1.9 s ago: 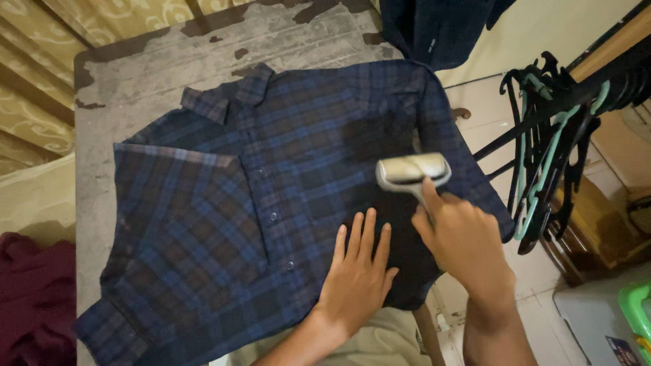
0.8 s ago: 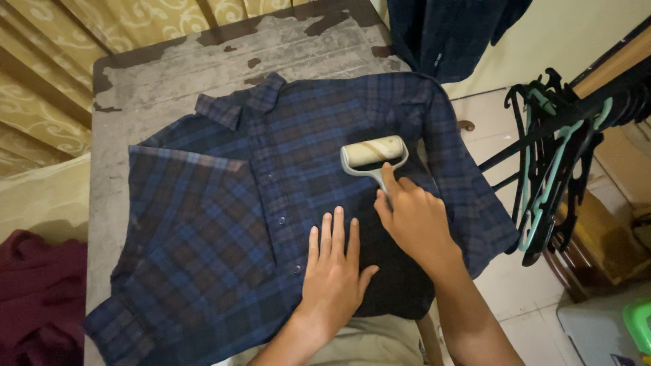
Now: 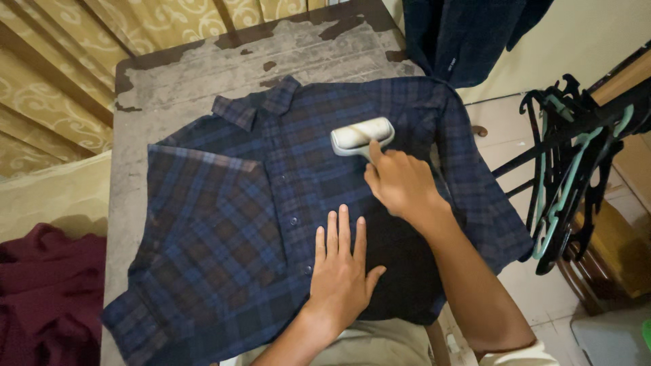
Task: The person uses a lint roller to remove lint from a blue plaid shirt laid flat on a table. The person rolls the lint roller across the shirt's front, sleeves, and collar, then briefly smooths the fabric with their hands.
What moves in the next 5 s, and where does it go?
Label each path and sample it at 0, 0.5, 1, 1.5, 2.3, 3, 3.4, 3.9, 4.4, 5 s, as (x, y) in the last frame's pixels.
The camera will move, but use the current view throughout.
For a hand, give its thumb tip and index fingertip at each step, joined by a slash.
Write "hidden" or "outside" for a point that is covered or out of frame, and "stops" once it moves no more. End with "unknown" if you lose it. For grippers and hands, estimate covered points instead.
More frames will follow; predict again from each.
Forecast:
lint roller with gray handle: (363, 140) (376, 186) (352, 125) (359, 143) (356, 135) (355, 139) (343, 107) (352, 130) (338, 93) (335, 87)
left hand: (384, 269)/(359, 219) (383, 271)/(360, 220) (384, 269)/(359, 219) (375, 250)/(365, 205) (310, 126)/(318, 120) (328, 99)/(338, 95) (313, 87)/(332, 76) (317, 131)/(316, 113) (328, 156)/(305, 122) (326, 154)/(302, 119)
right hand: (369, 167)/(375, 144) (386, 218)/(390, 192) (354, 148)/(363, 131) (366, 166)/(373, 151) (360, 156)/(374, 157) (361, 166)/(364, 141) (351, 139)/(354, 116) (362, 154)/(362, 134) (343, 120)/(349, 98) (339, 106)/(346, 88)

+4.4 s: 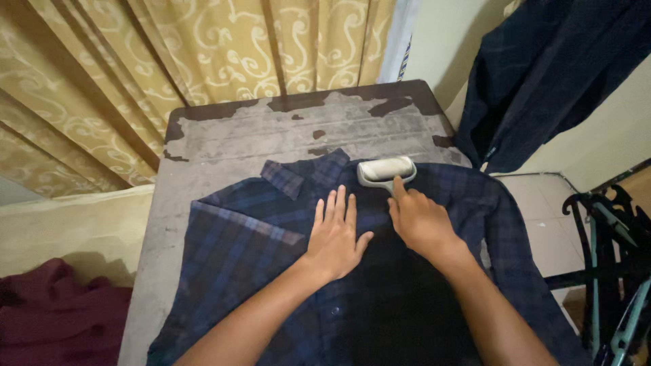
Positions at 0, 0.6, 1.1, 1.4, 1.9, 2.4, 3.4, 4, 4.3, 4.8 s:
lint roller with gray handle: (388, 174) (385, 168) (396, 197) (384, 169) (385, 194) (377, 176) (357, 203) (361, 209) (350, 180) (373, 230)
left hand: (370, 234)/(350, 196) (368, 232)/(348, 193) (362, 227)/(342, 190) (361, 226)/(341, 190) (360, 226)/(340, 190) (345, 221)/(328, 191) (331, 233)/(315, 189) stops
right hand: (391, 202)/(398, 180) (388, 188)/(396, 169) (408, 211)/(413, 211) (392, 191)/(396, 171) (396, 211)/(402, 206) (381, 200)/(387, 179) (363, 231)/(367, 205) (371, 237)/(373, 210) (359, 210)/(361, 185) (381, 257)/(393, 252)

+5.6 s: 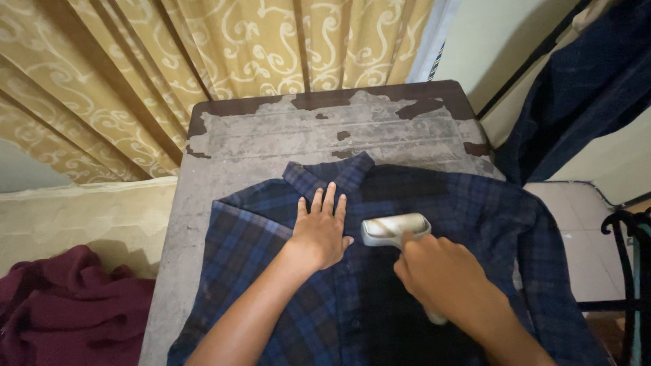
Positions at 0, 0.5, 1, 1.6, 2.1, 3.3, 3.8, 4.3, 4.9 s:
lint roller with gray handle: (396, 232) (386, 183) (401, 188) (418, 211) (411, 176) (432, 231) (420, 201) (413, 184) (451, 276)
left hand: (351, 240)/(342, 195) (353, 240)/(343, 197) (359, 230)/(352, 199) (383, 246)/(372, 205) (388, 251)/(384, 211) (396, 266)/(379, 211) (397, 269)/(377, 209) (396, 266)/(379, 212) (396, 267)/(383, 214)
right hand: (405, 260)/(420, 266) (390, 215)/(398, 189) (400, 219)/(411, 192) (422, 233)/(435, 236) (410, 207)/(423, 181) (439, 271)/(444, 239) (420, 235)/(431, 209) (412, 215)/(422, 189) (466, 328)/(466, 286)

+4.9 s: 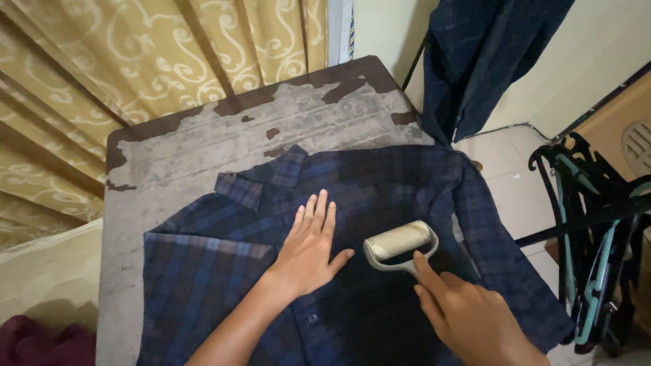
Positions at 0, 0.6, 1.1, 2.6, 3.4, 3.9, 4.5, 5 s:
lint roller with gray handle: (402, 248) (399, 240) (406, 242) (445, 259) (475, 313) (425, 276) (410, 275) (383, 242)
left hand: (351, 252)/(330, 204) (351, 253)/(346, 206) (351, 255)/(357, 213) (406, 286)/(392, 227) (405, 305)/(383, 246) (392, 340)/(366, 284) (374, 333)/(352, 288) (367, 324)/(344, 284)
right hand: (423, 294)/(417, 254) (417, 287)/(413, 246) (431, 284)/(424, 247) (461, 312)/(462, 269) outside/(498, 325) (441, 325)/(439, 282) (427, 322)/(421, 280) (392, 285)/(393, 252)

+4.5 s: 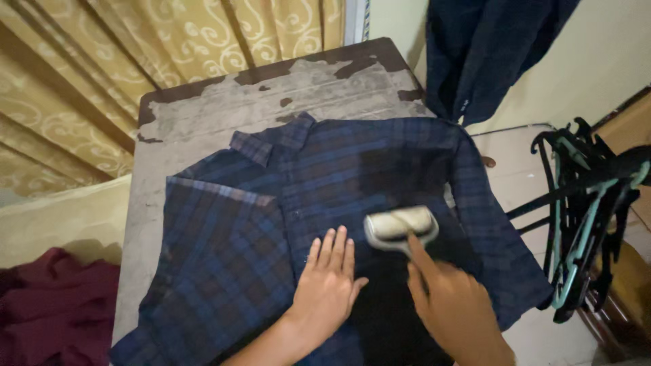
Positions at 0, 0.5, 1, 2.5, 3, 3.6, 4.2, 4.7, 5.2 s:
lint roller with gray handle: (401, 230) (379, 201) (384, 243) (355, 195) (373, 248) (340, 193) (357, 248) (344, 216) (356, 249)
left hand: (364, 282)/(348, 241) (359, 274)/(341, 236) (343, 260)/(319, 220) (345, 263)/(314, 216) (342, 273)/(303, 212) (344, 278)/(301, 212) (339, 297)/(298, 214) stops
right hand: (413, 271)/(411, 235) (384, 240)/(389, 211) (396, 284)/(393, 252) (362, 229)/(364, 201) (388, 288)/(382, 255) (347, 226)/(348, 200) (371, 290)/(365, 254) (350, 254)/(351, 225) (366, 292)/(364, 257)

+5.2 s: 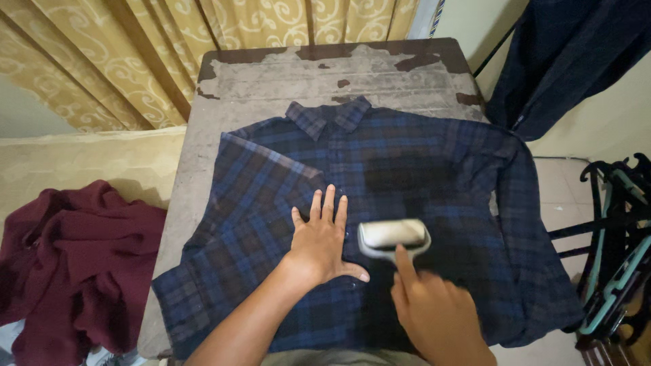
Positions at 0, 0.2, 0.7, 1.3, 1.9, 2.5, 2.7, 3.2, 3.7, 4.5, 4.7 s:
lint roller with gray handle: (394, 240) (387, 211) (377, 158) (418, 222) (404, 146) (431, 220) (429, 200) (418, 140) (419, 177) (411, 130) (413, 162)
left hand: (367, 285)/(339, 196) (367, 284)/(339, 196) (368, 283)/(340, 195) (381, 250)/(367, 220) (382, 255)/(376, 227) (390, 260)/(397, 232) (390, 263)/(397, 235) (391, 261)/(399, 235) (363, 154)/(384, 135) (358, 146)/(372, 121) (358, 146)/(374, 125)
right hand: (397, 282)/(399, 249) (386, 247)/(391, 217) (375, 187)/(383, 164) (421, 252)/(421, 223) (403, 169)/(406, 150) (435, 256)/(435, 225) (428, 232)/(432, 208) (414, 163)/(419, 144) (419, 205)/(420, 184) (408, 153)/(413, 133) (414, 190)/(416, 165)

